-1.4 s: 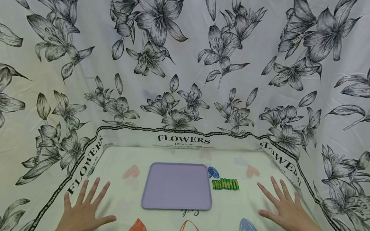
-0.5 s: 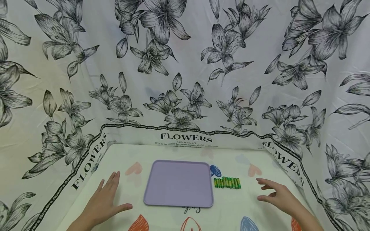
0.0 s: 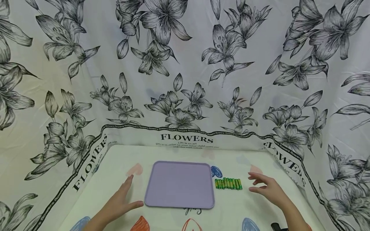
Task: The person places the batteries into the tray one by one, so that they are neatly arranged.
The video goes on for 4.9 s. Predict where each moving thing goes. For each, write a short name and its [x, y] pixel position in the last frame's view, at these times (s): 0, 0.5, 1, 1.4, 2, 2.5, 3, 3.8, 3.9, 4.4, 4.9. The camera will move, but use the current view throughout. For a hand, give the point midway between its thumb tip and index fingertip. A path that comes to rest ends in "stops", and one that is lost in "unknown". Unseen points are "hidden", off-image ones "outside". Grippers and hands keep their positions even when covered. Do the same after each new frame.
green and gold battery: [240, 184] [240, 184] [240, 184] [241, 184] [240, 181] [232, 174] [217, 169] [190, 170] [187, 170] [170, 180] [166, 183]
left hand: [132, 189] [145, 196] [148, 196] stops
right hand: [246, 181] [238, 184] [235, 185] [236, 187] [236, 183] [227, 175] [213, 170] [186, 171] [182, 172] [164, 183] [161, 187]

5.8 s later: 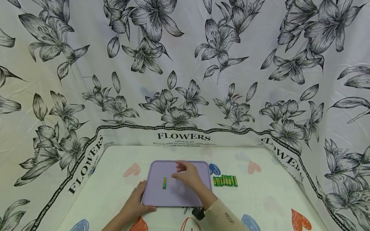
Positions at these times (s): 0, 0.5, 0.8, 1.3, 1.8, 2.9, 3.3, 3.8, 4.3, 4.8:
green and gold battery: [235, 182] [235, 182] [235, 182] [235, 182] [235, 182] [234, 175] [225, 165] [207, 161] [184, 166] [171, 178]
right hand: [169, 169] [188, 166] [199, 166] [227, 174] [228, 183] [231, 175] [221, 165] [201, 162] [179, 168] [166, 180]

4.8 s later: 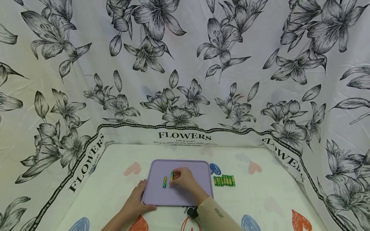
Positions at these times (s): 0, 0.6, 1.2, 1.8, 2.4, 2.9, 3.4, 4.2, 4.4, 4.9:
green and gold battery: [233, 181] [233, 181] [233, 181] [233, 181] [233, 181] [233, 181] [234, 181] [231, 172] [227, 170] [210, 167]
right hand: [167, 179] [163, 183] [165, 182] [184, 167] [218, 167] [227, 184] [229, 184] [227, 173] [223, 171] [206, 168]

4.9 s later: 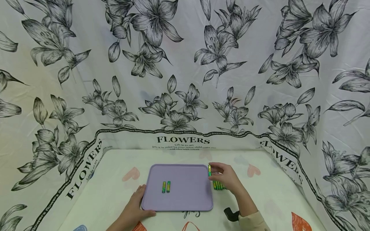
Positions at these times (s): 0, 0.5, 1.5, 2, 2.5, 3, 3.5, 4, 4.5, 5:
green and gold battery: [209, 171] [186, 175] [171, 186] stops
right hand: [205, 171] [181, 177] [165, 188] [165, 188] [170, 176] [190, 166] [214, 168] [227, 181] [227, 188] [227, 187]

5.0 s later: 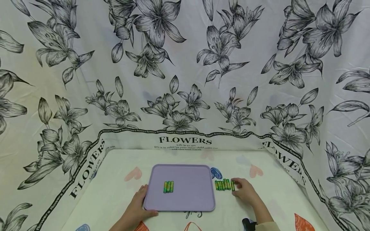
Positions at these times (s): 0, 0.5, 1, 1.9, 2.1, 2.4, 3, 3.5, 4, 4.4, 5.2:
green and gold battery: [232, 185] [234, 181] [223, 171] [192, 176] [184, 180] [177, 184] [174, 186] stops
right hand: [229, 188] [230, 182] [219, 173] [187, 178] [179, 182] [172, 187] [169, 189] [172, 186] [185, 175] [210, 173] [226, 186]

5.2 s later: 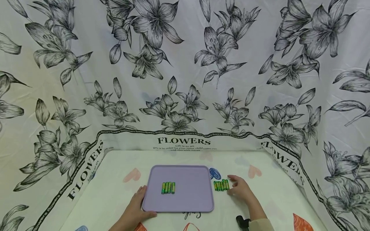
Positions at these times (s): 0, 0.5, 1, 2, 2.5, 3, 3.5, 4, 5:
green and gold battery: [227, 185] [229, 183] [225, 175] [183, 178] [177, 186] stops
right hand: [225, 186] [225, 186] [220, 176] [178, 181] [173, 189] [172, 190] [174, 187] [189, 179] [223, 185]

